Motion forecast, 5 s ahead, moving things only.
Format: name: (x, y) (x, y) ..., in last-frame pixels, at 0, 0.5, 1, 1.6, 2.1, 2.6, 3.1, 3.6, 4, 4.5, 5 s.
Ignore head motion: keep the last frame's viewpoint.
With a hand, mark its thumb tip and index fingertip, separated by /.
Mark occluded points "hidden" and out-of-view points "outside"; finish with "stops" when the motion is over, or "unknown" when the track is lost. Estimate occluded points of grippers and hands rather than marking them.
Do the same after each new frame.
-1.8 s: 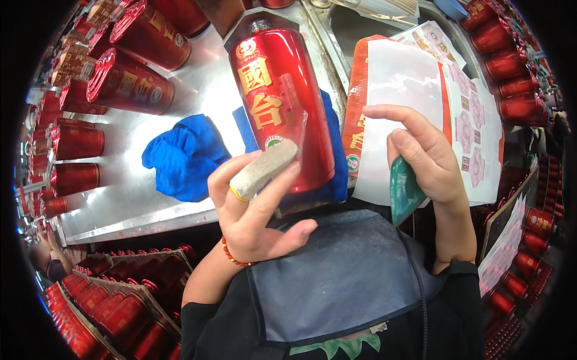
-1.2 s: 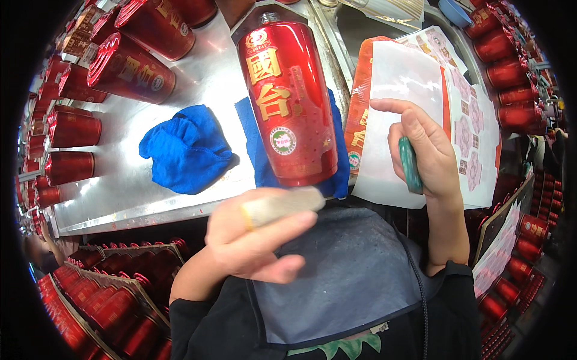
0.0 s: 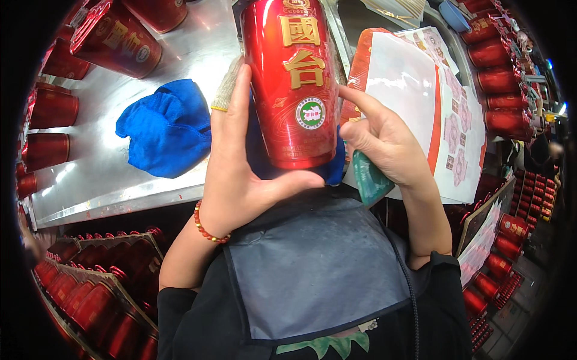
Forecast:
red liquor bottle with gold characters: (293, 79) (290, 77) (288, 79) (281, 77) (275, 68) (277, 74) (273, 71) (273, 71) (273, 71) (273, 79) (278, 79)
green plastic squeegee: (370, 178) (361, 175) (356, 173) (360, 151) (376, 160) (371, 186) (379, 188) (369, 192) (365, 196) (356, 200) (341, 205)
left hand: (309, 166)/(241, 64) (292, 146)/(239, 69) (311, 173)/(237, 69) (294, 185)/(263, 126) (304, 165)/(341, 153) (274, 180)/(302, 171) (280, 178)/(295, 157) (324, 164)/(338, 132) (334, 165)/(343, 120) (289, 153)/(305, 115) (320, 172)/(298, 100)
right hand: (336, 126)/(329, 92) (328, 127)/(316, 95) (321, 121)/(303, 94) (338, 92)/(310, 95) (369, 96)/(332, 92) (359, 121)/(328, 121) (369, 124)/(336, 121) (355, 127)/(328, 124) (350, 128)/(323, 124) (340, 130)/(322, 106) (310, 163)/(319, 112)

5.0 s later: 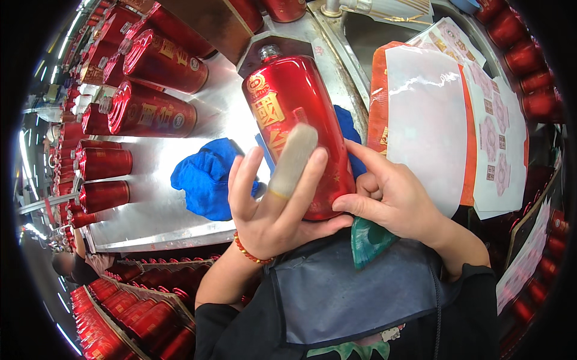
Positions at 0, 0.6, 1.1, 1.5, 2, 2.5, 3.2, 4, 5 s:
red liquor bottle with gold characters: (299, 130) (298, 130) (296, 125) (296, 128) (300, 130) (313, 134) (304, 128) (304, 127) (298, 133)
green plastic squeegee: (370, 239) (374, 238) (374, 238) (400, 203) (391, 112) (368, 231) (393, 172) (396, 177) (372, 192)
left hand: (349, 211)/(316, 152) (356, 242)/(322, 169) (368, 249)/(342, 167) (352, 267)/(344, 219) (336, 194)/(253, 128) (342, 188)/(273, 119) (315, 187)/(263, 124) (282, 187)/(261, 141) (319, 199)/(268, 147)
right hand: (335, 206)/(347, 149) (338, 203)/(340, 148) (336, 200)/(337, 146) (375, 152)/(363, 122) (392, 124)/(382, 101) (379, 230)/(367, 223) (392, 182)/(394, 155) (400, 165)/(389, 151) (368, 191)/(371, 177)

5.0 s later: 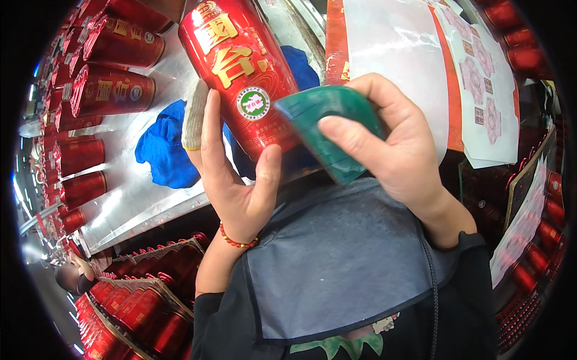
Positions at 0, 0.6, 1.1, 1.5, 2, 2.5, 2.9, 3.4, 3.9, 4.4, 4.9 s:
red liquor bottle with gold characters: (243, 76) (243, 70) (241, 70) (234, 69) (242, 74) (246, 75) (248, 74) (253, 74) (250, 74) (246, 72) (262, 72)
green plastic squeegee: (332, 126) (370, 108) (377, 116) (367, 121) (311, 134) (311, 139) (319, 106) (315, 71) (346, 26) (356, 26) (325, 5)
left hand: (274, 144)/(209, 93) (270, 167)/(282, 158) (281, 154)/(304, 143) (299, 143)/(311, 114) (287, 140)/(194, 81) (289, 138)/(193, 82) (288, 136)/(196, 80) (291, 140)/(204, 84) (302, 157)/(261, 104) (327, 149)/(235, 46) (304, 143)/(205, 74)
right hand: (326, 124)/(328, 109) (363, 106)/(369, 95) (371, 113)/(377, 102) (363, 116)/(367, 110) (341, 139)/(317, 119) (339, 135)/(316, 119) (332, 103)/(319, 82) (320, 73)/(307, 49) (344, 37)/(344, 19) (350, 41)/(350, 20) (331, 15)/outside

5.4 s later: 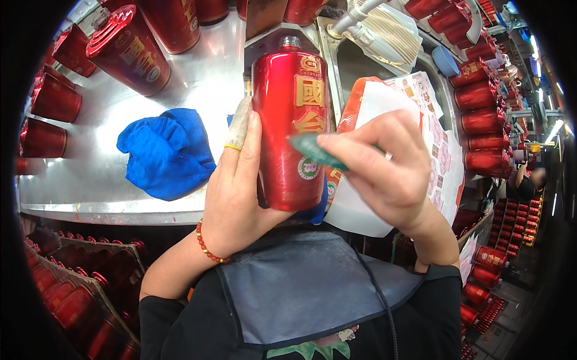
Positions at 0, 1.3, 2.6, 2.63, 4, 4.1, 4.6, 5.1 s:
red liquor bottle with gold characters: (291, 126) (278, 120) (269, 128) (268, 128) (291, 130) stops
green plastic squeegee: (317, 150) (452, 203) (416, 87) (418, 88) (416, 213) (403, 223) (342, 255) (365, 234)
thin gold decal strip: hidden hidden (388, 64) (390, 64) (311, 210) (319, 201) (295, 220) (296, 190)
left hand: (298, 187)/(256, 103) (293, 197)/(246, 104) (277, 212)/(252, 154) (278, 212)/(252, 154) (288, 230)/(287, 226) (302, 236)/(300, 231) (273, 217)/(275, 226) (276, 205)/(253, 150)
right hand: (355, 145)/(336, 122) (468, 179)/(451, 186) (403, 74)/(407, 74) (407, 74)/(411, 75) (405, 181)/(405, 172) (398, 186)/(403, 165) (320, 219)/(318, 212) (335, 198)/(338, 197)

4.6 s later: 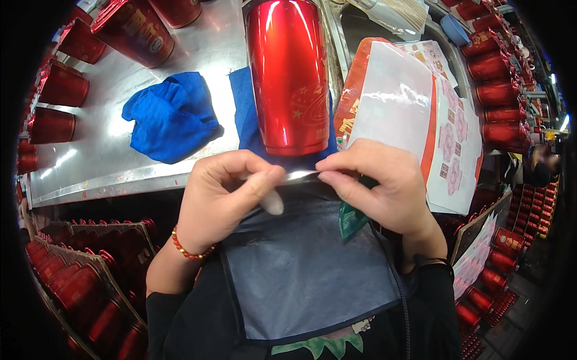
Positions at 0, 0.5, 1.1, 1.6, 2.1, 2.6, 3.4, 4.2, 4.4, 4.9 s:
green plastic squeegee: (353, 216) (379, 195) (386, 184) (387, 184) (384, 182) (382, 178) (384, 181) (368, 185) (366, 184) (363, 185)
thin gold decal strip: (300, 175) (302, 146) (312, 150) (317, 149) (316, 150) (303, 152) (317, 151) (294, 155) (294, 154) (300, 156)
left hand: (275, 171)/(279, 183) (279, 159)/(251, 97) (287, 150)/(245, 83) (290, 152)/(247, 84) (289, 152)/(248, 84) (308, 191)/(321, 182) (312, 161)/(296, 102) (297, 157)/(251, 82) (284, 154)/(251, 94) (304, 182)/(328, 173)
right hand: (328, 175)/(325, 166) (345, 154)/(349, 154) (351, 146)/(355, 148) (354, 144)/(359, 148) (350, 144)/(356, 148) (348, 141)/(351, 143) (349, 145)/(353, 147) (328, 148)/(338, 148) (326, 148)/(335, 148) (325, 151)/(333, 151)

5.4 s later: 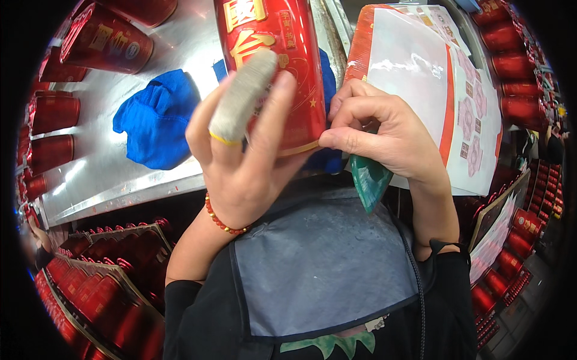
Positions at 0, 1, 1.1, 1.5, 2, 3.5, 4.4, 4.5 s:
red liquor bottle with gold characters: (274, 65) (272, 66) (274, 66) (285, 56) (287, 55) (285, 60) (279, 61) (279, 60)
green plastic squeegee: (370, 180) (371, 179) (372, 178) (376, 176) (382, 184) (377, 180) (372, 188) (373, 188)
left hand: (305, 139)/(284, 83) (268, 165)/(236, 126) (268, 178)/(259, 153) (312, 177)/(339, 169) (287, 147)/(265, 97) (320, 164)/(250, 69) (306, 155)/(235, 67) (305, 153)/(242, 64)
right hand: (326, 145)/(336, 144) (327, 142)/(339, 141) (328, 143)/(340, 141) (334, 139)/(345, 136) (345, 141)/(357, 141) (342, 134)/(347, 136) (332, 140)/(339, 143) (333, 139)/(340, 142)

